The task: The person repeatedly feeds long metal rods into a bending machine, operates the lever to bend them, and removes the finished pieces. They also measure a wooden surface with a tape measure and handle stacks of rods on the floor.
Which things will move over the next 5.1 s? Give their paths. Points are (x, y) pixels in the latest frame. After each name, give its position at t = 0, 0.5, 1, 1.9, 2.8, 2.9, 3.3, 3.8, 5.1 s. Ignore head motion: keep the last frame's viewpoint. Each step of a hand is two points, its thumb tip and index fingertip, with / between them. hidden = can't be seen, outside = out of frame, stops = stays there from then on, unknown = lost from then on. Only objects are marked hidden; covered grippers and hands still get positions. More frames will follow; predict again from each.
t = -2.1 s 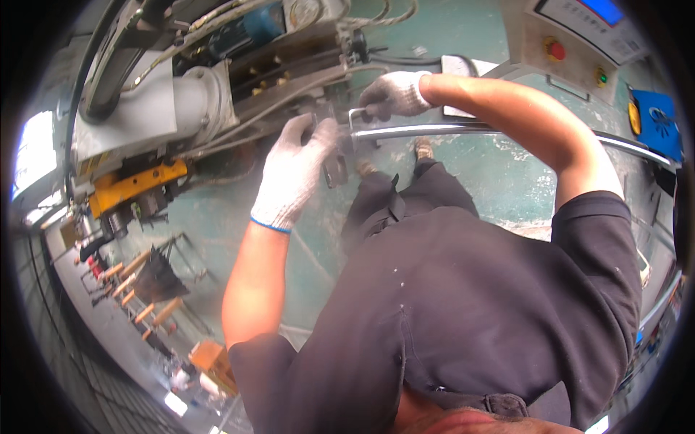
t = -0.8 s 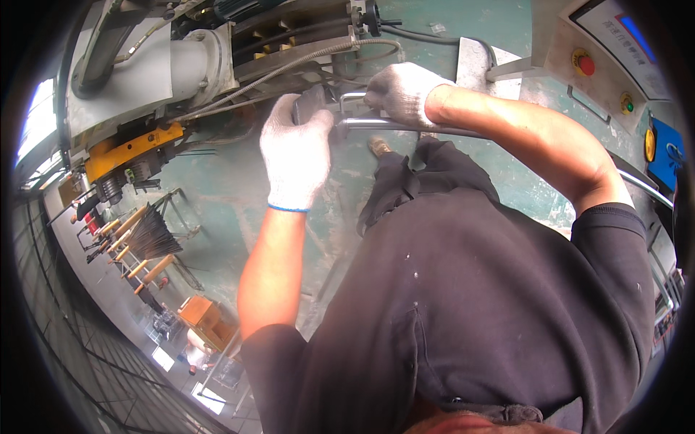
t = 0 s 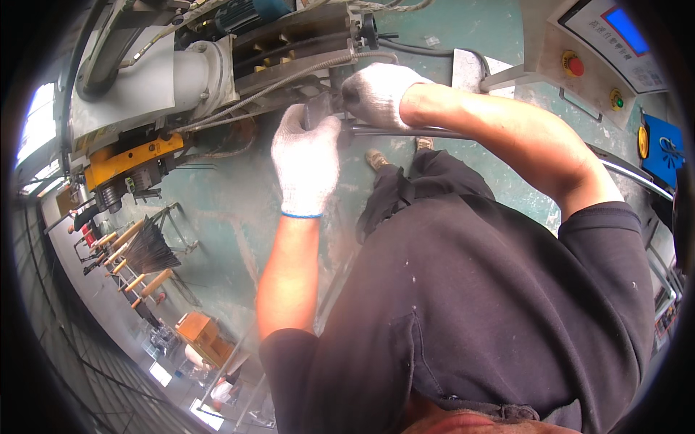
metal hex key: (352, 107) (349, 109) (346, 115) (358, 106) (344, 9) (230, 35) (55, 112) hidden hidden
small tape measure: hidden hidden hidden hidden hidden (130, 184) (130, 184) (130, 184) (134, 244)
left hand: (329, 120)/(323, 116) (330, 124)/(324, 120) (330, 126)/(323, 122) (329, 123)/(322, 116) (258, 169)/(265, 168) (250, 185)/(257, 185) (223, 219)/(229, 217) (188, 224)/(193, 222) (147, 236)/(148, 231)
right hand: (350, 104)/(353, 101) (355, 106)/(349, 106) (355, 108)/(348, 106) (375, 104)/(386, 107) (365, 19)/(360, 19) (255, 48)/(248, 35) (58, 105)/(58, 94) (82, 63)/(88, 52) (140, 236)/(130, 228)

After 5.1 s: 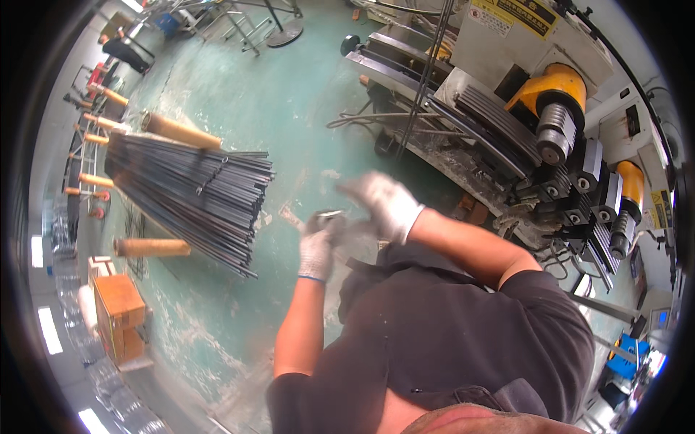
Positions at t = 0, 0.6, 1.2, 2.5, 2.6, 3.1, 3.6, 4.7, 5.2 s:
small tape measure: (329, 218) (226, 196) (217, 207) hidden hidden hidden hidden hidden (250, 211)
bunch of long dark metal rods: (428, 72) (443, 83) (411, 78) (531, 182) (529, 173) (526, 162) (521, 162) (515, 164) (531, 163)
left hand: (332, 221)/(329, 212) (246, 199)/(239, 197) (227, 213)/(223, 214) (320, 51)/(334, 46) (319, 44)/(332, 38) (343, 34)/(354, 37) (345, 43)/(356, 47) (355, 50)/(365, 56) (365, 105)/(376, 112)
right hand: (359, 219)/(348, 176) (471, 36)/(476, 37) (445, 64)/(451, 57) (584, 235)/(582, 231) (581, 226)/(580, 223) (586, 216)/(580, 213) (585, 217)/(578, 221) (583, 219)/(579, 225) (584, 235)/(574, 226)

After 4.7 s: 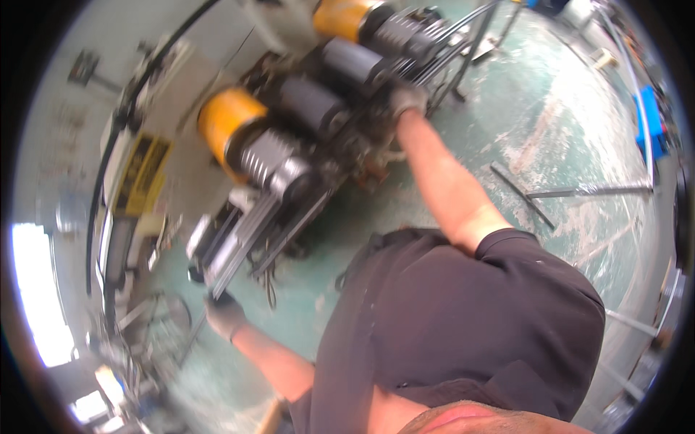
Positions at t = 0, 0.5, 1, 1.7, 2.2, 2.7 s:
bunch of long dark metal rods: (320, 161) (316, 165) (320, 147) stops
left hand: (203, 294)/(209, 284) (255, 301)/(262, 289) (314, 295)/(318, 293) (327, 286)/(327, 285) (306, 290)/(311, 286) (232, 304)/(236, 296)
right hand: (390, 74)/(396, 76) (409, 75)/(397, 83) (456, 189)/(463, 198) (442, 201)/(448, 205) (465, 161)/(470, 164) (479, 17)/(483, 12)

